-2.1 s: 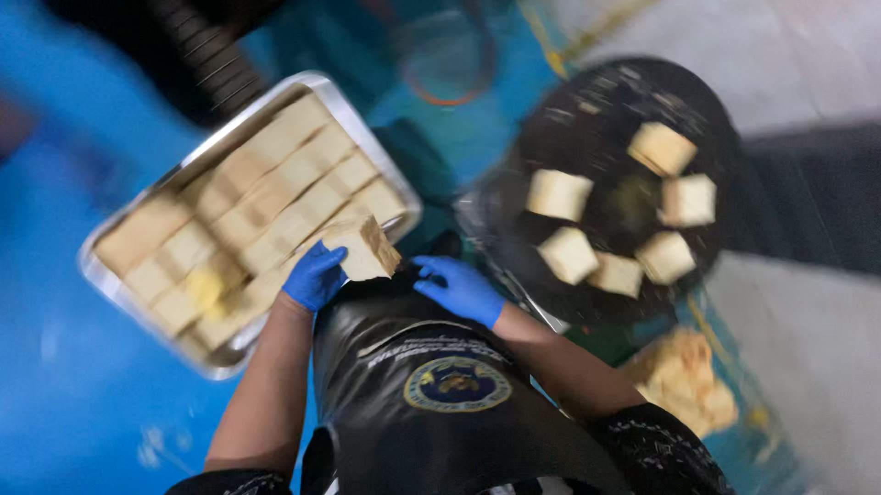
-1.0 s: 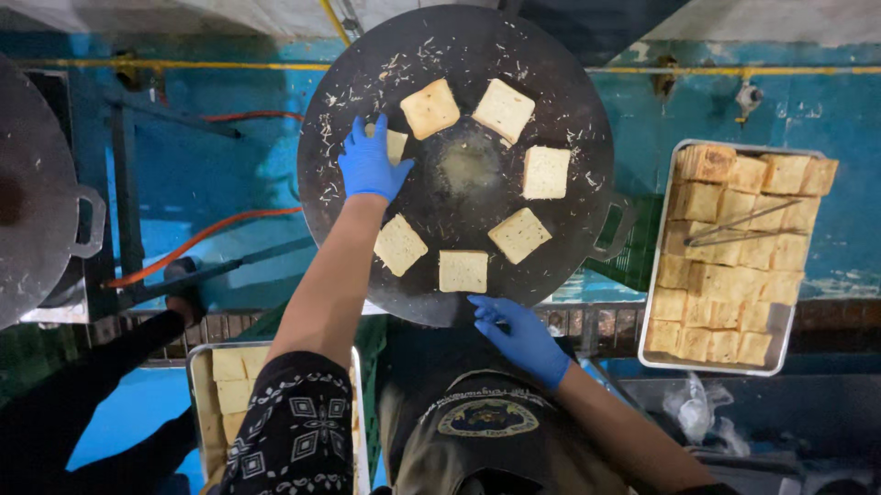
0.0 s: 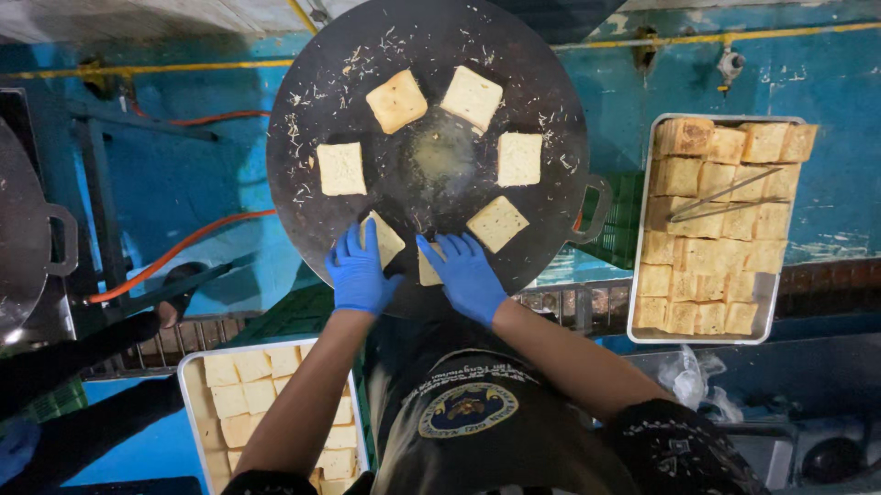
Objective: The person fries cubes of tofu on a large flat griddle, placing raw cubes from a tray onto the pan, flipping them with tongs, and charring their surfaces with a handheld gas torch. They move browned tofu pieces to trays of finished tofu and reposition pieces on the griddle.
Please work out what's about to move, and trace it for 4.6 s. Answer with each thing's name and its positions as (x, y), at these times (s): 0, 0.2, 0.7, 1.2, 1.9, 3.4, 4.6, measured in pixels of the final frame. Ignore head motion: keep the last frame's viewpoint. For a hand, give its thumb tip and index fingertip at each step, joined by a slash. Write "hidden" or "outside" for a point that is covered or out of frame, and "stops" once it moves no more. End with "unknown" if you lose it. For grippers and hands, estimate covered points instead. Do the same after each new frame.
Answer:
left hand: (403, 278)/(368, 219) (392, 269)/(359, 212) (419, 291)/(380, 251) (415, 324)/(373, 293) (409, 350)/(363, 326) (362, 336)/(363, 330) (418, 423)/(409, 427)
right hand: (445, 284)/(421, 238) (450, 267)/(421, 232) (460, 143)/(465, 77) (475, 115)/(464, 33) (411, 98)/(365, 53) (542, 372)/(548, 380) (677, 186)/(740, 202)

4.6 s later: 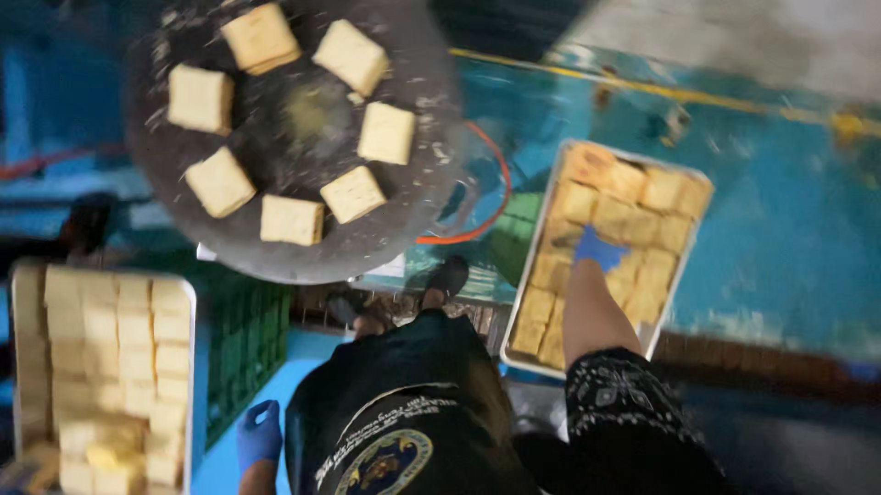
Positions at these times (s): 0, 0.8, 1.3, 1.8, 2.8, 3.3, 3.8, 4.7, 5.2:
pale tofu cube: (292, 220) (292, 220) (292, 220) (292, 220) (292, 214) (305, 218) (273, 242) (300, 223) (292, 224)
metal tongs: (567, 241) (623, 238) (376, 283) (357, 264) (352, 254) (360, 262) (311, 288) (375, 262) (413, 234)
left hand: (277, 397)/(270, 399) (309, 320)/(296, 314) (296, 253)/(276, 225) (329, 218)/(323, 172) (327, 212)/(337, 173) (338, 231)/(344, 191) (299, 230)/(306, 215) (330, 228)/(314, 186) (384, 210)/(388, 165)
right hand: (586, 218)/(640, 248) (591, 251)/(609, 244) (402, 310)/(407, 296) (381, 289)/(390, 293) (374, 275)/(383, 287) (379, 301)/(402, 276) (353, 332)/(378, 292) (399, 300)/(415, 278) (433, 264)/(440, 259)

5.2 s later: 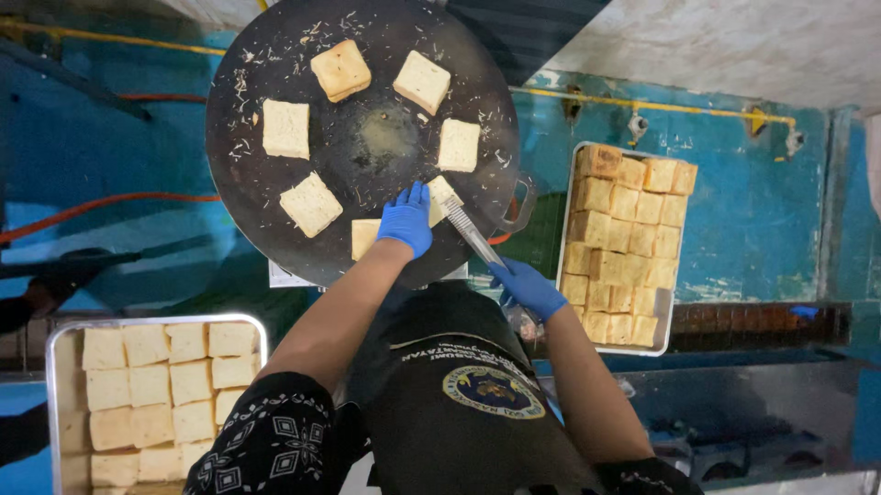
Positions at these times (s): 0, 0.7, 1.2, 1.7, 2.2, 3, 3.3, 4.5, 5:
pale tofu cube: (421, 81) (421, 81) (421, 81) (421, 81) (421, 81) (421, 81) (421, 81) (431, 63) (435, 94)
metal tongs: (475, 237) (468, 247) (508, 222) (502, 167) (507, 157) (492, 173) (519, 158) (484, 93) (491, 124)
left hand: (426, 224)/(425, 182) (409, 201)/(419, 181) (420, 207)/(428, 180) (445, 160)/(438, 130) (429, 154)/(439, 129) (439, 179)/(431, 156) (442, 196)/(433, 166) (420, 100)/(399, 62) (413, 112)/(410, 111)
right hand: (489, 264)/(486, 261) (503, 278)/(498, 245) (521, 260)/(519, 245) (518, 183)/(514, 188) (543, 180)/(531, 142) (499, 199)/(492, 204) (527, 187)/(519, 194) (504, 120)/(507, 96) (531, 146)/(521, 104)

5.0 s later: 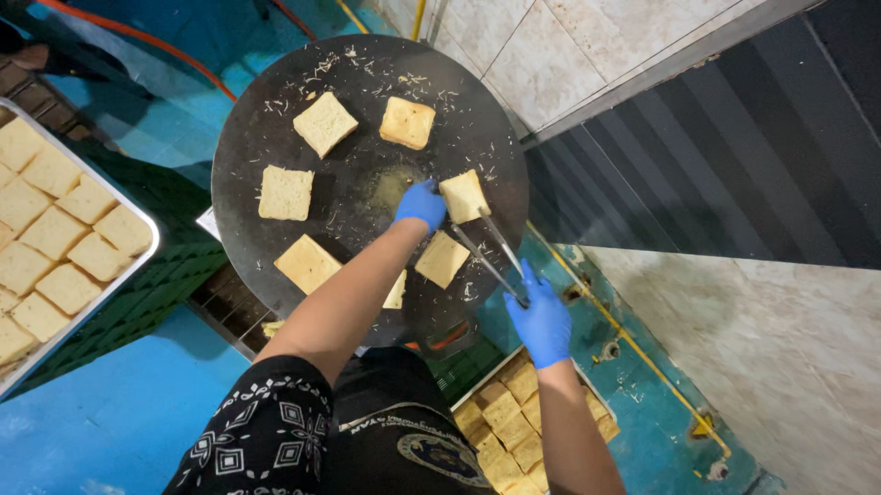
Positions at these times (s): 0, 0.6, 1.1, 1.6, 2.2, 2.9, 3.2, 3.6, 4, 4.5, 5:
pale tofu cube: (325, 124) (325, 124) (325, 124) (325, 124) (325, 124) (325, 124) (325, 124) (325, 124) (309, 124) (335, 93) (328, 123)
metal tongs: (491, 253) (512, 230) (438, 194) (419, 182) (406, 174) (429, 105) (427, 112) (413, 171) (395, 169) (421, 148) (408, 190)
left hand: (444, 190)/(444, 187) (453, 195)/(452, 171) (377, 332)/(389, 318) (359, 343)/(371, 328) (342, 346)/(356, 333) (336, 348)/(351, 332) (338, 339)/(352, 324) (338, 342)/(351, 325) (346, 335)/(357, 318) (341, 333)/(353, 317) (339, 325)/(350, 310)
right hand: (506, 297)/(525, 259) (502, 259)/(508, 246) (429, 203)/(427, 212) (414, 179)/(408, 193) (423, 213)/(442, 172) (441, 137)/(458, 105) (432, 152)/(443, 128) (425, 188)/(425, 190) (402, 183)/(401, 184) (444, 181)/(443, 143) (426, 228)/(431, 202)

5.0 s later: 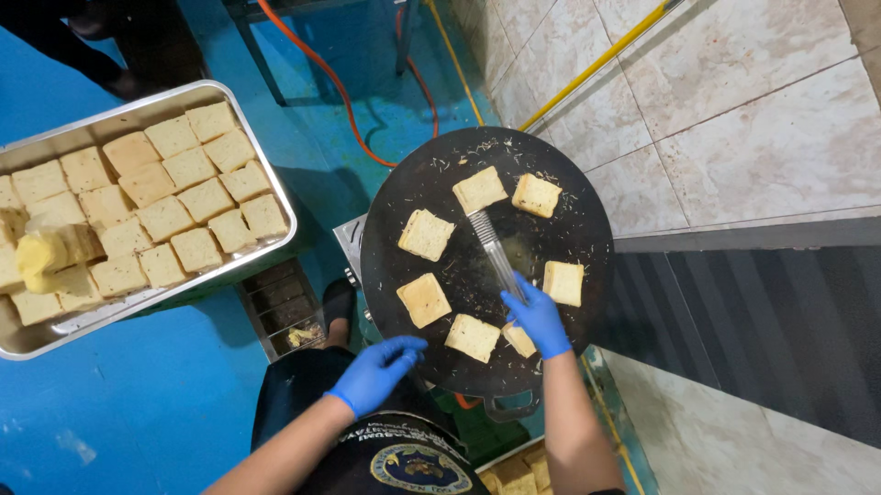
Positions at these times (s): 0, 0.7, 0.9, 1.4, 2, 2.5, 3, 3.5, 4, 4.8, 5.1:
pale tofu cube: (427, 235) (426, 229) (431, 210) (416, 219) stops
metal tongs: (496, 254) (472, 255) (482, 243) (478, 273) (455, 282) (560, 405) outside outside outside stops
left hand: (413, 358)/(424, 346) (413, 223)/(413, 196) (407, 213)/(417, 182) (393, 225)/(394, 198) (379, 283)/(383, 262) (373, 367)/(383, 363) (367, 338)/(376, 339) (319, 312)/(329, 314) (304, 391)/(314, 395) outside outside
right hand: (504, 293)/(511, 271) (489, 280)/(488, 257) (509, 274)/(504, 239) (506, 318)/(510, 276) (456, 327)/(470, 298) (526, 423)/(530, 429) outside (416, 494)/outside outside outside outside

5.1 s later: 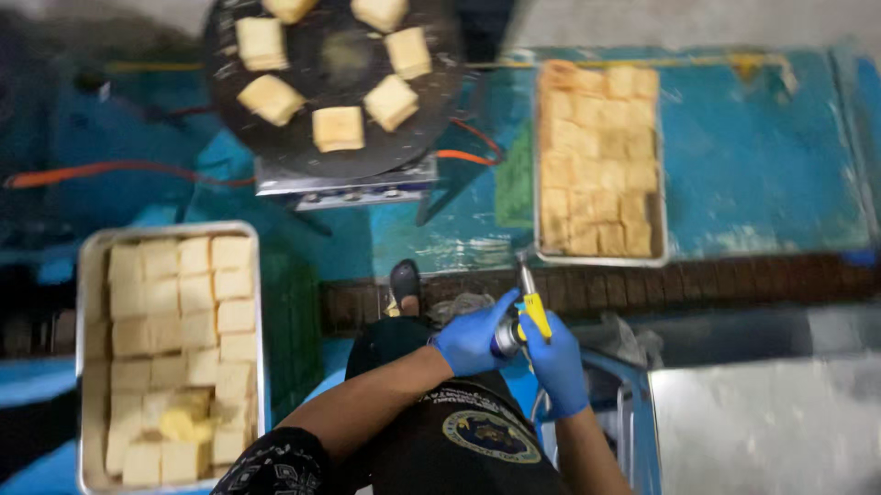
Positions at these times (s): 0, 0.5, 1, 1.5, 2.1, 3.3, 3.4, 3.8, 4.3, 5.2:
gas torch with yellow head and blue canister: (519, 327) (513, 306) (542, 303) (487, 213) (425, 178) (435, 176) (442, 172) (460, 192) (463, 193) (417, 162)
left hand: (513, 359)/(517, 285) (513, 341)/(502, 268) (536, 328)/(545, 274) (508, 250)/(470, 181) (386, 217)/(385, 211) (447, 199)/(447, 171) (455, 199)/(452, 169) (465, 224)/(460, 186) (465, 222)/(461, 186) (349, 245)/(336, 246)
right hand: (524, 319)/(523, 320) (541, 316)/(536, 332) (561, 318)/(572, 327) (506, 270)/(520, 240) (423, 212)/(435, 155) (428, 210)/(453, 159) (443, 208)/(462, 162) (495, 190)/(501, 201) (498, 193)/(502, 199) (419, 203)/(432, 146)

